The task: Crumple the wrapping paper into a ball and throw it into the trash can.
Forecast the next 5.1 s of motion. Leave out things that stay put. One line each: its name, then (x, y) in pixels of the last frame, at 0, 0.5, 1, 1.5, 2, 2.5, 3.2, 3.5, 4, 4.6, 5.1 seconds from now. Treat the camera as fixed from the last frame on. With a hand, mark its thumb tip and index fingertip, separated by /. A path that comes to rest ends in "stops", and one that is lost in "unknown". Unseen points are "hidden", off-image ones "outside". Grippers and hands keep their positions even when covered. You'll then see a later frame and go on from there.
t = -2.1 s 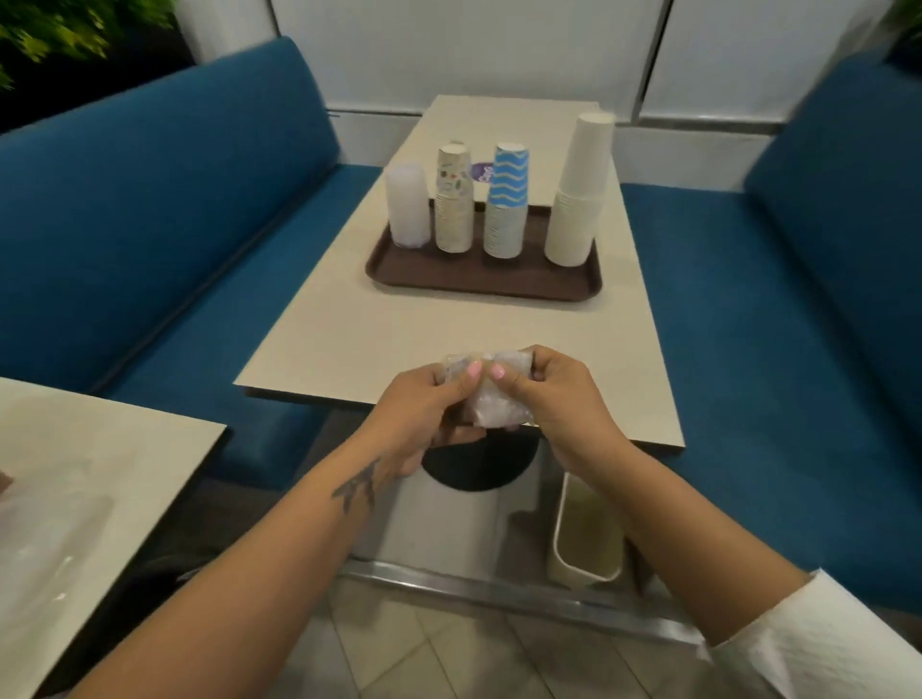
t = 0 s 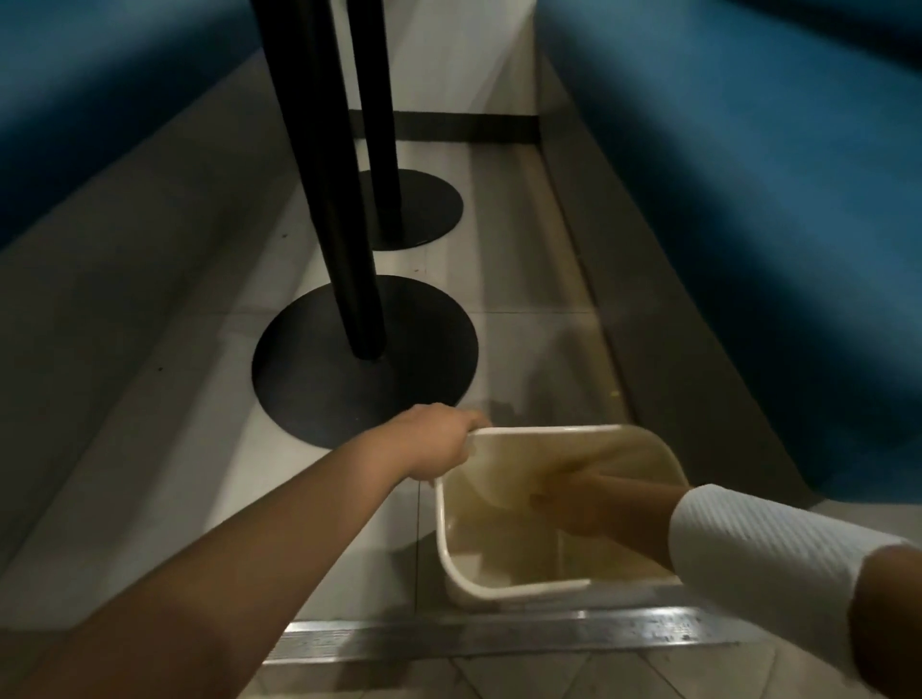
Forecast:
cream plastic trash can: (555, 512) (570, 513) (521, 520) stops
left hand: (463, 440)/(489, 430) (460, 431)/(490, 419) (443, 345)/(446, 324) outside unknown

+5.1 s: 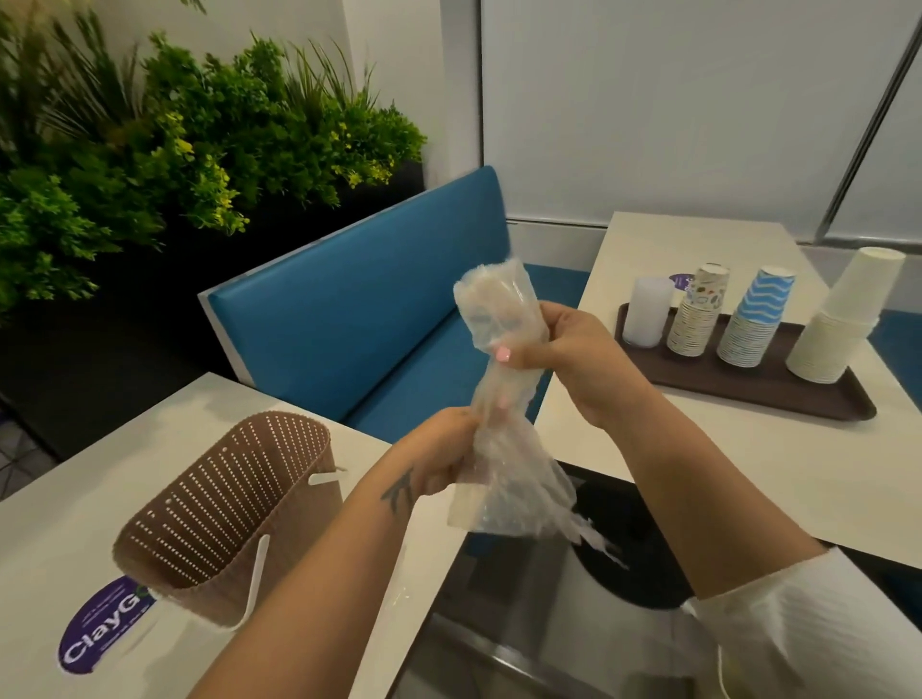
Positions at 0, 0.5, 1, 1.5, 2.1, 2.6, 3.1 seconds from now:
clear plastic wrapper: (507, 404) (490, 399) (526, 392) (512, 397) (642, 438) (895, 622) outside
left hand: (522, 411)/(519, 434) (474, 351)/(504, 356) (515, 388)/(534, 376) (489, 372)/(501, 358) (658, 417)/(630, 414) (920, 615)/(881, 581) (783, 648)/(779, 616)
right hand: (494, 357)/(495, 329) (518, 372)/(472, 412) (527, 366)/(492, 390) (534, 383)/(498, 393) (636, 416)/(636, 417) (911, 609)/(893, 572) outside/(858, 672)

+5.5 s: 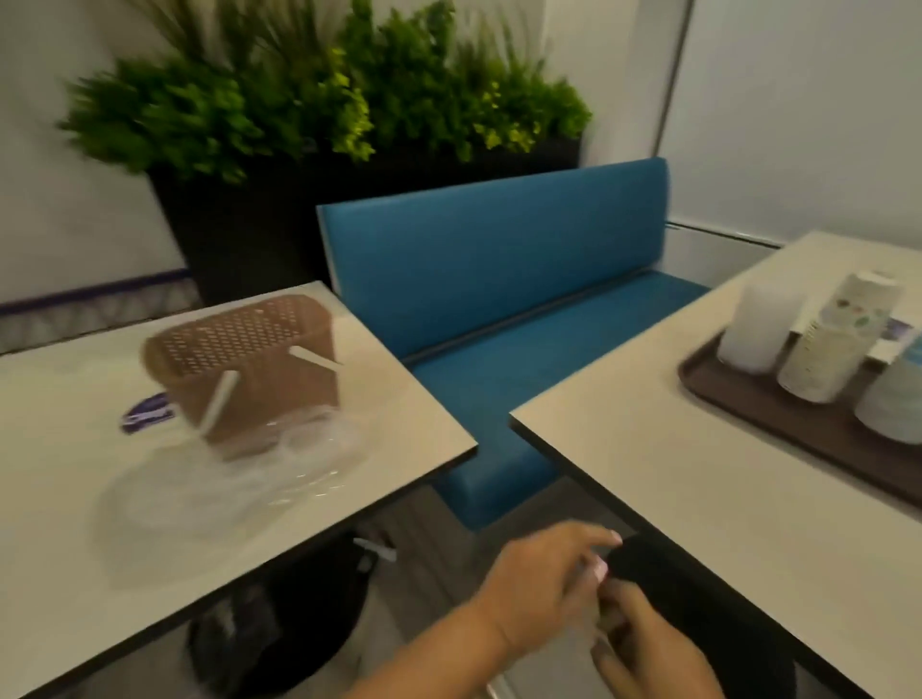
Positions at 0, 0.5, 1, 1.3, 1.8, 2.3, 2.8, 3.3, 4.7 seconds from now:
clear plastic wrapper: (245, 468) (245, 468) (312, 453) (313, 440) (312, 331) (380, 237) (382, 286) (401, 270) (424, 281)

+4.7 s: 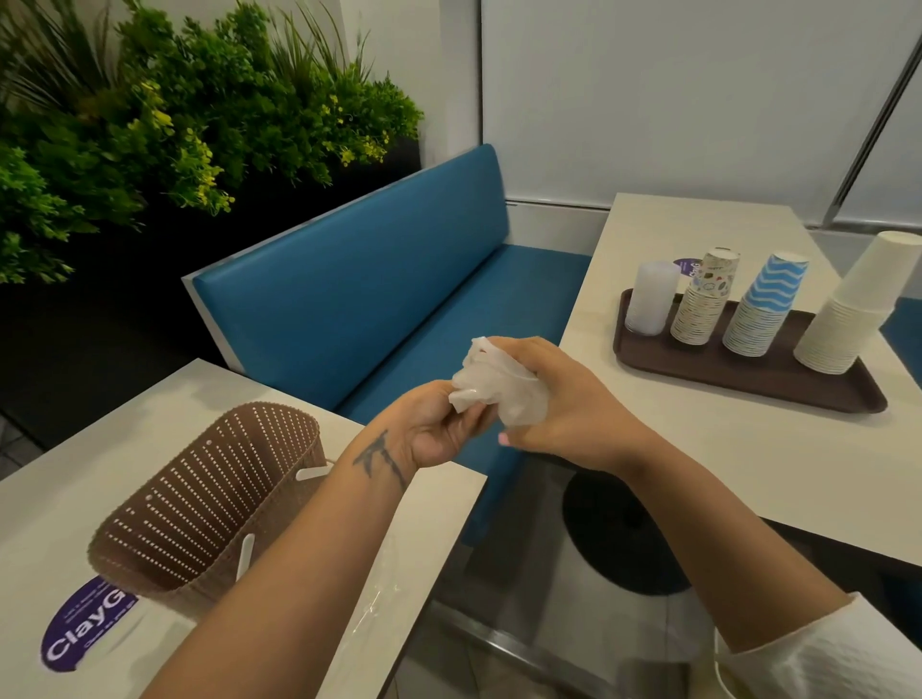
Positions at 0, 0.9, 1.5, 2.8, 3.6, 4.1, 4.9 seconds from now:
clear plastic wrapper: (497, 385) (541, 376) (556, 389) (888, 628) (760, 695) hidden hidden
left hand: (485, 393)/(502, 395) (540, 355)/(557, 370) (564, 361)/(563, 369) (851, 591)/(843, 592) outside/(729, 627) (742, 698)/(728, 627) (709, 580)/(711, 567)
right hand: (491, 433)/(480, 338) (565, 355)/(549, 366) (547, 396)/(558, 371) outside/(907, 598) (769, 691)/(761, 687) unknown

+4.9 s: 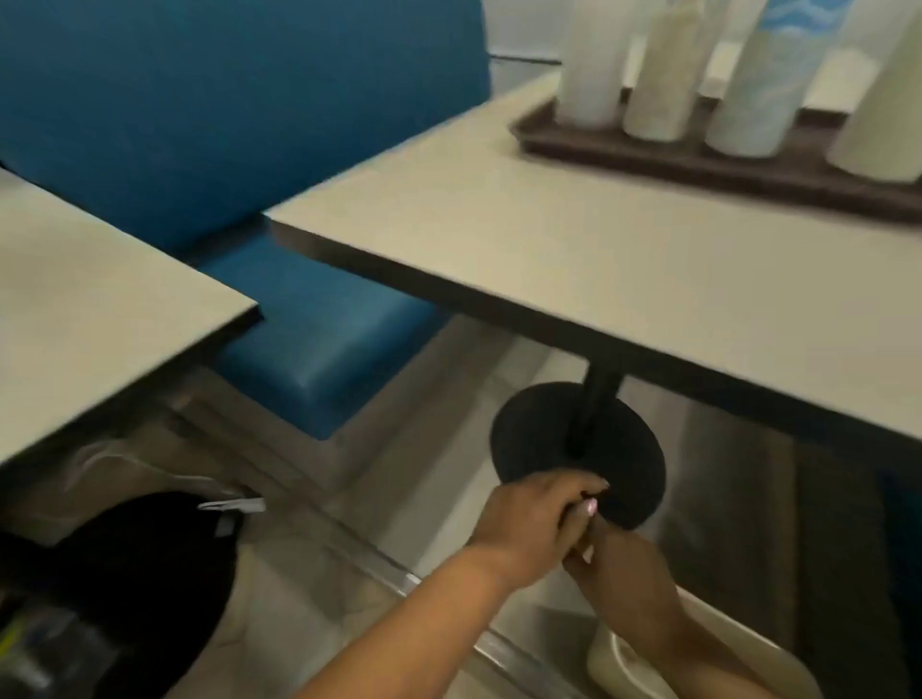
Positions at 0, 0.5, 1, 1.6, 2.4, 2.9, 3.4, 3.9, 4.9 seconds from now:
left hand: (587, 500)/(600, 482) (94, 249)/(168, 225) outside outside outside outside unknown
right hand: (559, 542)/(565, 528) (203, 374)/(206, 351) outside (32, 310)/(26, 304) outside outside unknown

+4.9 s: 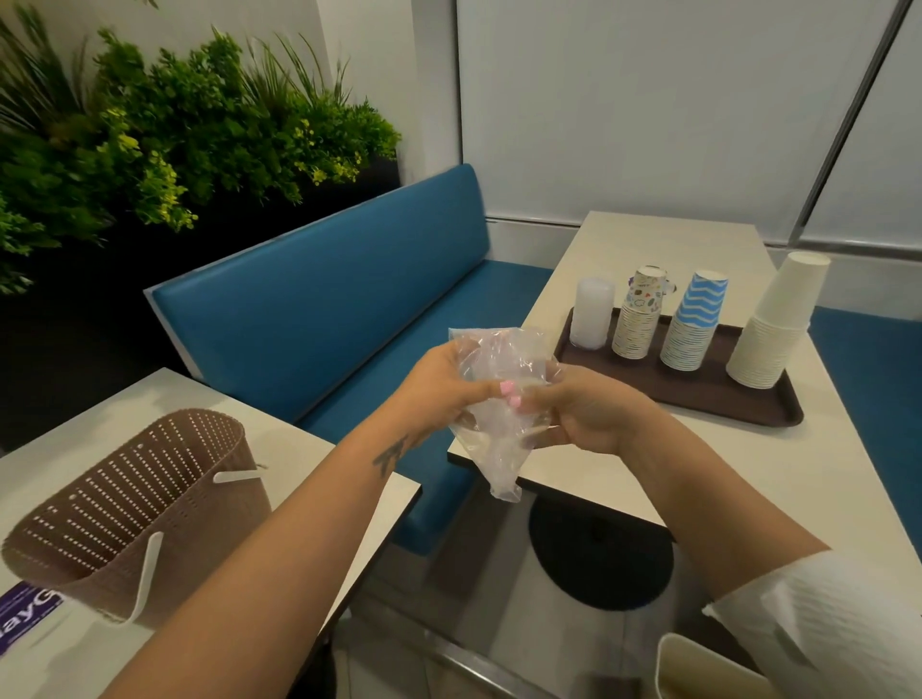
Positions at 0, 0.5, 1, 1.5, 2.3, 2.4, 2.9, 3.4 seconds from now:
clear plastic wrapper: (503, 404) (522, 364) (513, 385) (537, 370) (736, 595) (772, 631) (748, 678) outside
left hand: (517, 383)/(504, 347) (510, 381)/(518, 388) (507, 344)/(528, 378) (533, 347)/(533, 351) (755, 551)/(715, 542) (790, 607)/(747, 602) (742, 677)/(724, 631) outside/(678, 636)
right hand: (504, 408)/(492, 375) (532, 385)/(521, 343) (543, 393)/(507, 362) (537, 356)/(540, 350) (738, 573)/(745, 537) (777, 614)/(780, 577) (774, 694)/(754, 669) outside

